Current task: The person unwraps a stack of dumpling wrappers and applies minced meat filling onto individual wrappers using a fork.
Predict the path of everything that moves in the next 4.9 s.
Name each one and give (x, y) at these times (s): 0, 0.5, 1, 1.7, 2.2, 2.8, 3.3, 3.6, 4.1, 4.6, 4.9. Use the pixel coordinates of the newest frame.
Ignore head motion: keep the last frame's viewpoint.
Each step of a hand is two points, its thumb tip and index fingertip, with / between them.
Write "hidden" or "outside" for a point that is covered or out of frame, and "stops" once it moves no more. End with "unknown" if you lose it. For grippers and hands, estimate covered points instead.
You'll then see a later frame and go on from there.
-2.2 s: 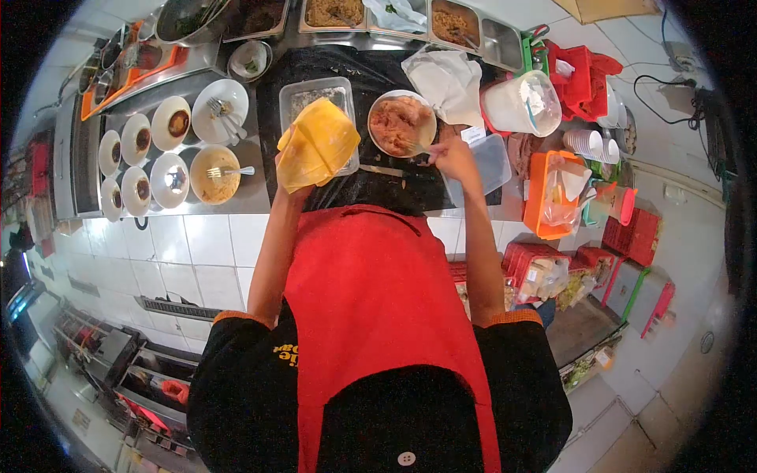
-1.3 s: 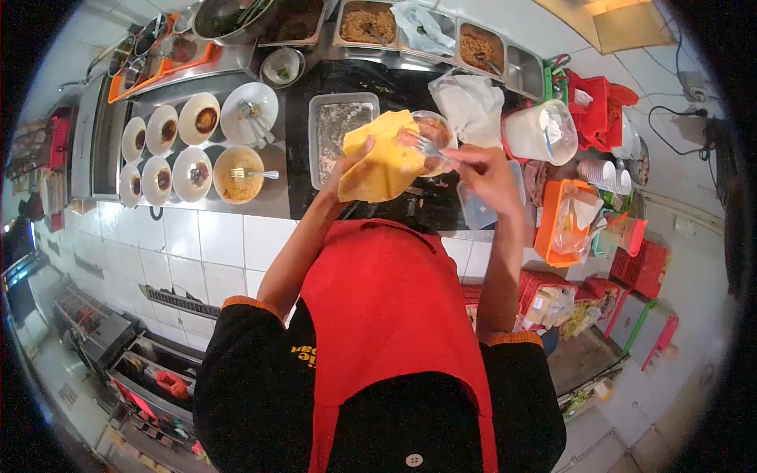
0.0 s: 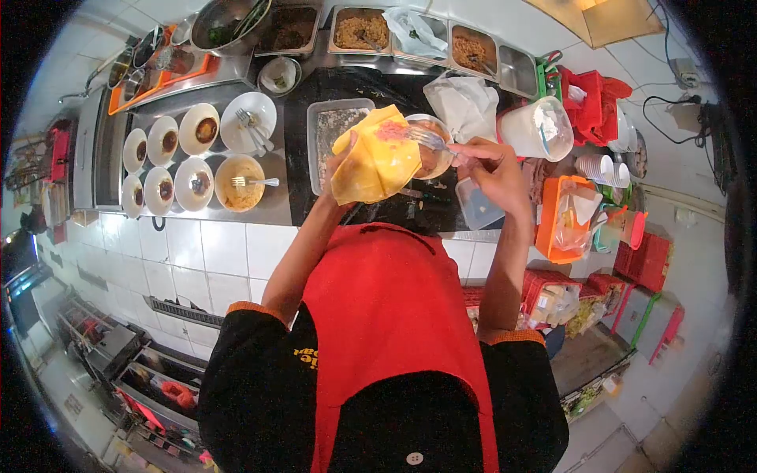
stack of yellow dumpling wrappers: (375, 155) (381, 156) (380, 156) (354, 153) (372, 154) (386, 161) (348, 149) (337, 149) (337, 157) (380, 158) (364, 145)
metal fork: (435, 142) (437, 147) (442, 142) (457, 154) (415, 141) (414, 138) (434, 149) (436, 157) (432, 154) (419, 136) (439, 147)
left hand: (349, 134)/(377, 129) (357, 134)/(386, 131) (352, 139)/(377, 133) (326, 141)/(349, 133) (346, 138)/(372, 133) (379, 145)/(397, 139) (313, 135)/(340, 130) (300, 136)/(330, 129) (303, 145)/(332, 138) (354, 133)/(383, 132) (341, 130)/(367, 126)
right hand: (464, 161)/(450, 148) (461, 168)/(448, 152) (457, 159)/(448, 146) (482, 172)/(471, 163) (440, 158)/(426, 146) (408, 164)/(418, 150) (451, 171)/(443, 157) (455, 171)/(450, 162) (444, 162)/(437, 157) (442, 152)/(434, 139) (458, 162)/(448, 151)

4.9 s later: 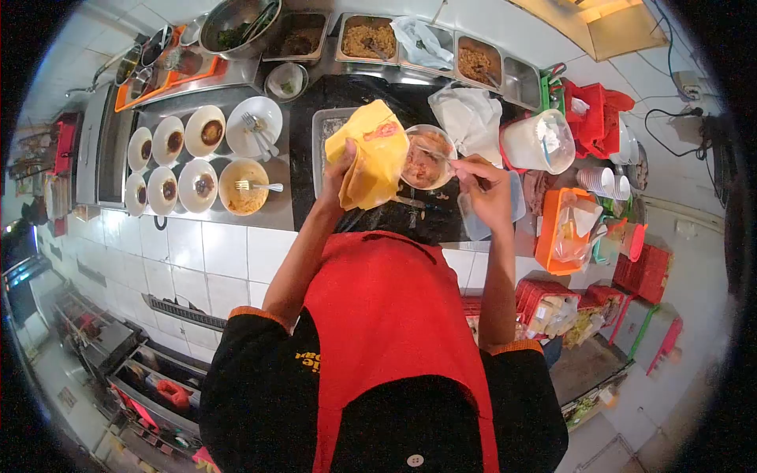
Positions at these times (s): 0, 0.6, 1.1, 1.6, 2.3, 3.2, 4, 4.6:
stack of yellow dumpling wrappers: (369, 155) (379, 161) (370, 155) (381, 158) (349, 160) (385, 165) (383, 162) (390, 168)
metal fork: (442, 158) (427, 152) (435, 157) (365, 195) (444, 181) (429, 150) (426, 160) (408, 158)
left hand: (346, 140)/(372, 136) (352, 147)/(378, 139) (338, 134)/(372, 129) (349, 136)/(384, 135) (315, 147)/(341, 141) (363, 142)/(388, 143) (353, 141)/(382, 137) (374, 150)/(398, 147)
right hand: (461, 174)/(451, 162) (455, 176)/(436, 159) (454, 174)/(447, 162) (385, 222)/(378, 193) (457, 187)/(453, 181) (447, 165)/(438, 155) (449, 173)/(431, 157) (419, 175)/(427, 164)

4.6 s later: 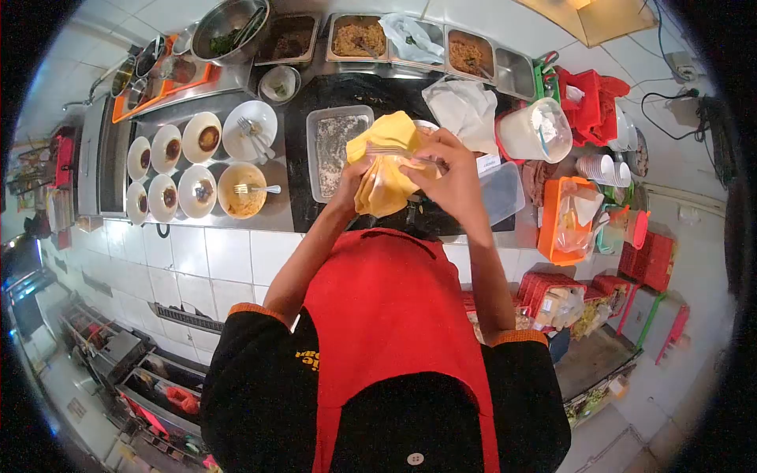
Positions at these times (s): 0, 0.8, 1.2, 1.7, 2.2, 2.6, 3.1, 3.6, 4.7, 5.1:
stack of yellow dumpling wrappers: (383, 163) (333, 157) (341, 160) (353, 164) (377, 160) (377, 161) (371, 154) (381, 156) (348, 159) (355, 162)
metal fork: (400, 153) (441, 173) (438, 181) (447, 175) (435, 147) (431, 151) (434, 151) (378, 176) (440, 182) (444, 172)
left hand: (366, 146)/(391, 142) (297, 144)/(325, 139) (310, 148)/(334, 143) (327, 144)/(352, 141) (351, 142)/(377, 140) (356, 148)/(373, 141) (334, 135)/(369, 128) (361, 142)/(389, 142) (312, 144)/(341, 138) (326, 144)/(353, 141)
right hand: (412, 168)/(419, 157) (457, 185)/(449, 178) (456, 184)/(450, 179) (469, 186)/(455, 177) (458, 160)/(445, 149) (460, 163)/(439, 150) (462, 161)/(446, 149) (388, 188)/(390, 169) (458, 185)/(453, 180) (464, 185)/(451, 174)

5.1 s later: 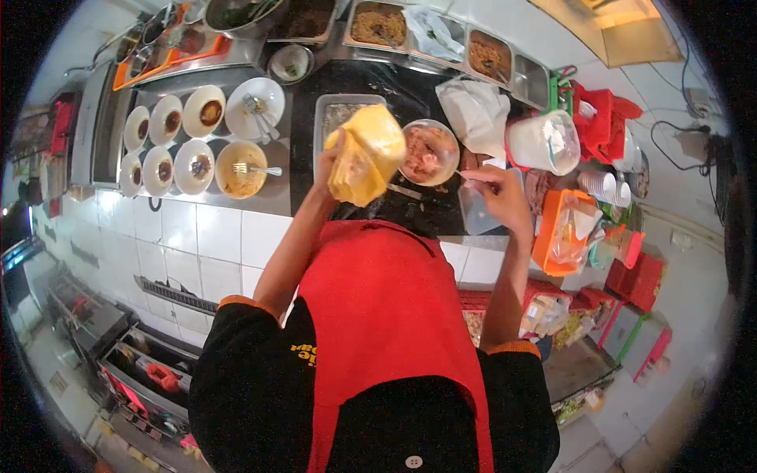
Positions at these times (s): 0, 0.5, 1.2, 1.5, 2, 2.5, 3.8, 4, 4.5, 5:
stack of yellow dumpling wrappers: (365, 153) (381, 151) (386, 152) (386, 153) (370, 143) (350, 143) (380, 147) (385, 152) (377, 146) (377, 146)
metal fork: (455, 173) (450, 149) (432, 149) (444, 145) (401, 188) (446, 172) (438, 142) (444, 142) (451, 148) (386, 183)
left hand: (337, 131)/(365, 131) (355, 128)/(382, 126) (352, 130)/(385, 126) (362, 136)/(383, 132) (336, 124)/(371, 125) (309, 125)/(342, 122) (357, 131)/(378, 126) (364, 139)/(382, 129) (343, 123)/(379, 118) (345, 122)/(376, 121)
right hand: (474, 189)/(462, 176) (470, 168)/(461, 154) (454, 161)/(441, 149) (451, 166)/(450, 154) (409, 202)/(401, 181) (465, 186)/(456, 176) (469, 161)/(454, 151) (471, 156)/(453, 145) (465, 160)/(462, 147) (406, 203)/(399, 182)

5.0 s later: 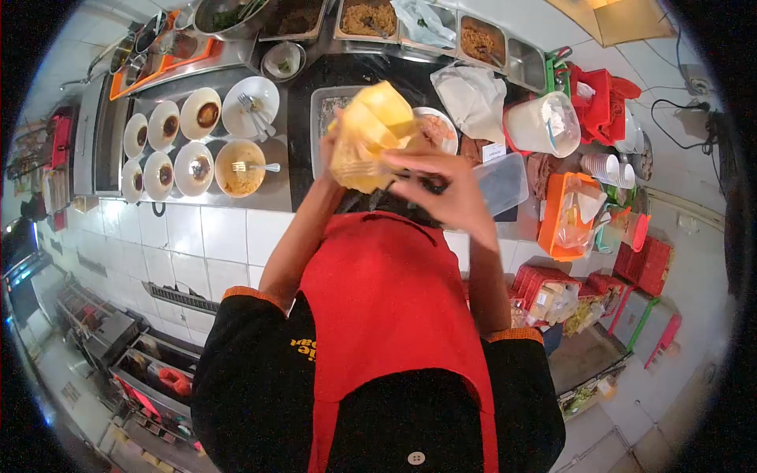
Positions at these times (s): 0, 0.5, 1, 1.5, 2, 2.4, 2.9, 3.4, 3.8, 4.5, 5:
stack of yellow dumpling wrappers: (371, 135) (347, 135) (353, 140) (377, 143) (375, 137) (377, 137) (378, 144) (383, 147) (387, 146) (380, 143) (377, 139)
metal fork: (378, 169) (444, 160) (444, 165) (441, 131) (400, 141) (390, 167) (416, 153) (437, 117) (433, 128) (438, 132) (451, 143)
left hand: (337, 113)/(369, 110) (304, 117)/(336, 110) (317, 120)/(347, 115) (349, 116)/(381, 114) (348, 111)/(378, 110) (336, 110)/(379, 108) (340, 113)/(384, 112) (347, 114)/(387, 116) (351, 117)/(389, 115) (352, 125)/(381, 118) (338, 111)/(381, 108)
right hand: (400, 189)/(392, 167) (463, 167)/(457, 159) (463, 173)/(460, 167) (440, 156)/(434, 143) (416, 160)/(421, 152) (402, 185)/(400, 174) (427, 165)/(419, 158) (446, 143)/(438, 131) (446, 140)/(442, 128) (462, 147)/(445, 133) (462, 158)/(459, 145)

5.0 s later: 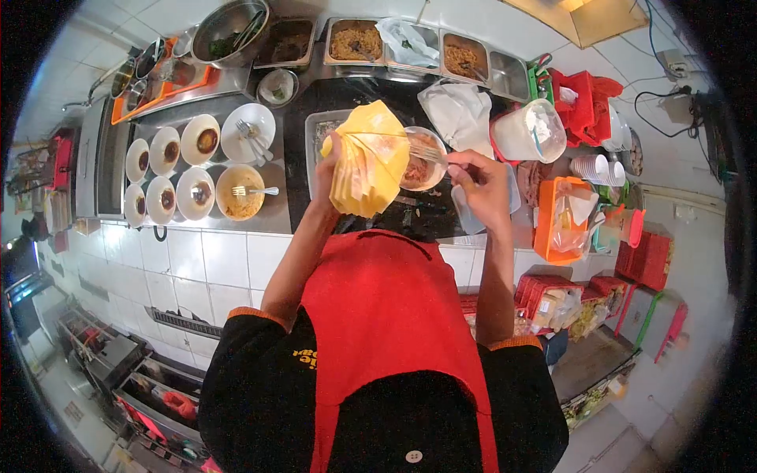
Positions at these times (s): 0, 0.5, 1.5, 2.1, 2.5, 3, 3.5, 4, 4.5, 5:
stack of yellow dumpling wrappers: (368, 158) (358, 156) (339, 162) (369, 161) (372, 162) (359, 156) (373, 159) (326, 154) (339, 160) (339, 161)
metal fork: (438, 157) (383, 187) (442, 183) (430, 144) (426, 145) (434, 154) (381, 185) (433, 174) (438, 179) (453, 170)
left hand: (331, 134)/(370, 129) (319, 135)/(356, 131) (300, 143)/(334, 139) (334, 137)/(368, 131) (346, 153)/(368, 141) (317, 134)/(359, 127) (334, 136)/(373, 136) (280, 142)/(317, 133) (301, 144)/(334, 137) (301, 144)/(333, 140)
right hand: (449, 171)/(445, 159) (403, 203)/(388, 188) (458, 186)/(455, 180) (446, 152)/(439, 142) (450, 153)/(433, 145) (450, 168)/(441, 155) (390, 193)/(385, 177) (448, 179)/(443, 175) (451, 183)/(453, 175) (467, 179)/(461, 173)

